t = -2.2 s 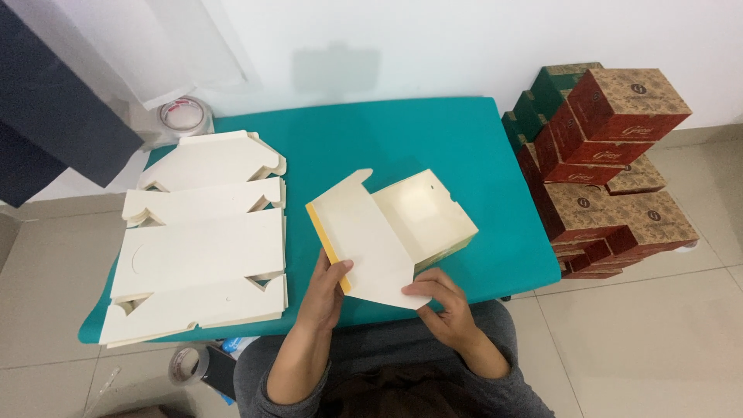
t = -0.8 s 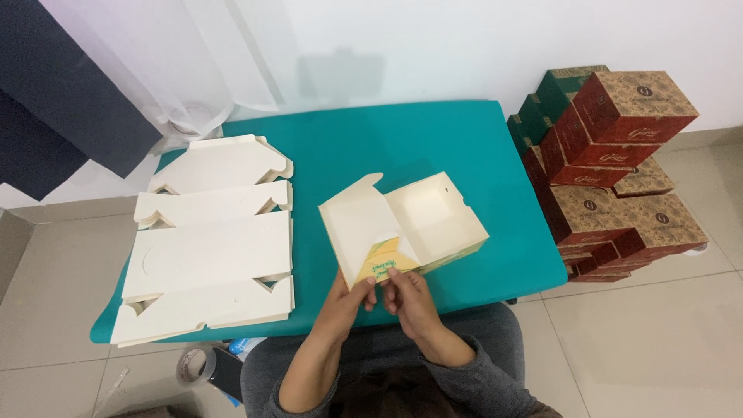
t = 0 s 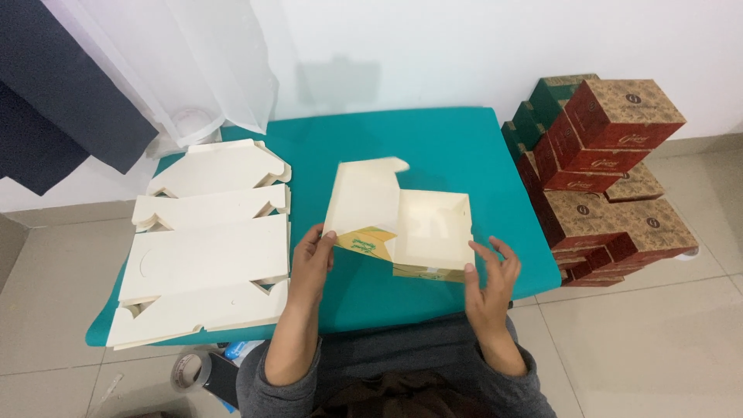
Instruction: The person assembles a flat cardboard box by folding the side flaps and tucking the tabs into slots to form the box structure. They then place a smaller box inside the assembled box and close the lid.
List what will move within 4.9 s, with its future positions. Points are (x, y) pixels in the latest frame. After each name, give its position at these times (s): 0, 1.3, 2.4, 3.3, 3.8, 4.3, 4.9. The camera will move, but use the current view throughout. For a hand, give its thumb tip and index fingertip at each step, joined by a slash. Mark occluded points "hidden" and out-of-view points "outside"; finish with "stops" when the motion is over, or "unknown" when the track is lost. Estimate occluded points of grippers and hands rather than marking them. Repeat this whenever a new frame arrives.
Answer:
yellow and white cardboard snack box: (403, 224) (382, 217) (384, 245) (378, 204) (378, 216) (385, 216) (383, 208)
white folded paper napkin: hidden hidden hidden hidden (128, 153) (115, 144) (141, 104)
left hand: (334, 234)/(340, 228) (339, 199)/(323, 168) (340, 250)/(337, 236) (266, 184)/(271, 184) (136, 160)/(128, 151) (132, 152)/(140, 148) (127, 114)/(122, 116)
right hand: (471, 263)/(469, 247) (423, 183)/(425, 164) (428, 244)/(427, 221) (426, 188)/(424, 197) (433, 200)/(430, 212) (442, 207)/(440, 213) (437, 197)/(434, 205)

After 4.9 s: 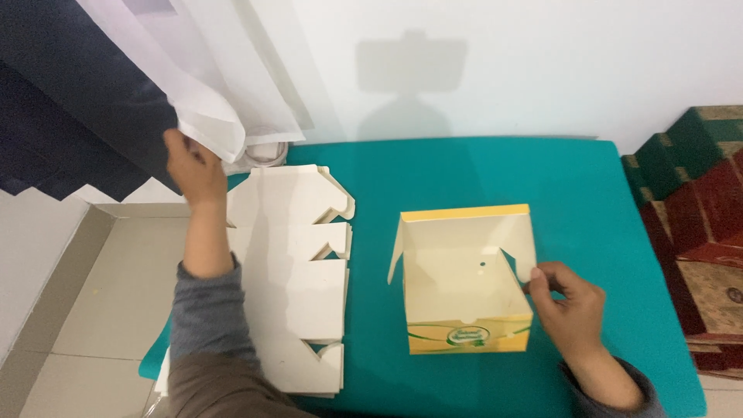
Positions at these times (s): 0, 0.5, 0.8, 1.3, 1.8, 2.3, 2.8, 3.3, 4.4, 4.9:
yellow and white cardboard snack box: (466, 283) (469, 317) (468, 316) (456, 291) (457, 300) (462, 310) (462, 310) (462, 310) (462, 310) (464, 319)
white folded paper napkin: (209, 131) (210, 283) (267, 388) (450, 359) (440, 354) (478, 339) (460, 338) (464, 352) (469, 367) (469, 367)
left hand: (194, 143)/(190, 145) (172, 307)/(166, 310) (189, 408)/(179, 397) (392, 332)/(397, 334) (391, 319)/(396, 320) (413, 317)/(413, 320) (415, 334)/(419, 337) (462, 367)/(441, 352) (434, 371)/(436, 340) (397, 297)/(396, 266)
right hand: (536, 272)/(531, 280) (534, 299)/(529, 301) (536, 296)/(539, 315) (505, 281)/(500, 262) (501, 333)/(495, 299) (506, 337)/(515, 297) (495, 321)/(480, 298) (468, 415)/(473, 359) (499, 367)/(501, 340) (524, 306)/(525, 283)

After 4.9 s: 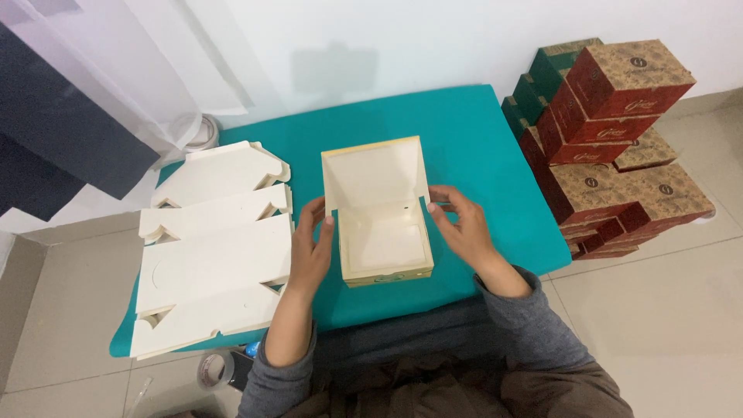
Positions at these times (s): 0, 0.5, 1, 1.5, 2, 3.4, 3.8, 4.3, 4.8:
yellow and white cardboard snack box: (380, 216) (386, 239) (384, 236) (382, 236) (383, 236) (381, 232) (380, 229) stops
left hand: (329, 215)/(325, 195) (335, 261)/(328, 233) (338, 254)/(331, 231) (334, 238)/(324, 213) (335, 242)/(330, 222) (348, 274)/(353, 250) (352, 275)/(359, 255) (350, 268)/(353, 247) (354, 270)/(355, 250)
right hand: (429, 205)/(427, 190) (438, 246)/(432, 226) (432, 244)/(426, 217) (426, 228)/(421, 202) (427, 242)/(421, 213) (428, 263)/(417, 243) (430, 265)/(415, 250) (431, 256)/(419, 243) (427, 257)/(420, 246)

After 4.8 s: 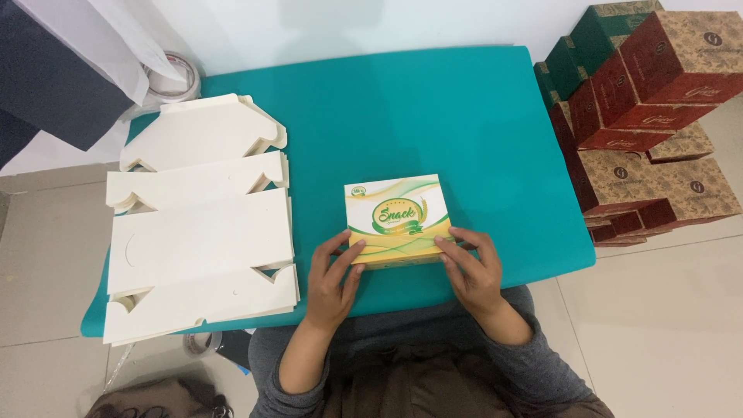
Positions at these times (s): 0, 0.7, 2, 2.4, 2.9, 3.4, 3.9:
left hand: (361, 263)/(363, 242) (366, 260)/(341, 222) (376, 260)/(355, 230) (375, 258)/(355, 230) (374, 263)/(381, 244) (388, 263)/(396, 243) (371, 260)/(369, 233)
right hand: (443, 254)/(437, 241) (435, 251)/(441, 223) (433, 241)/(444, 220) (433, 244)/(443, 215) (430, 250)/(426, 230) (412, 264)/(399, 244) (429, 249)/(431, 225)

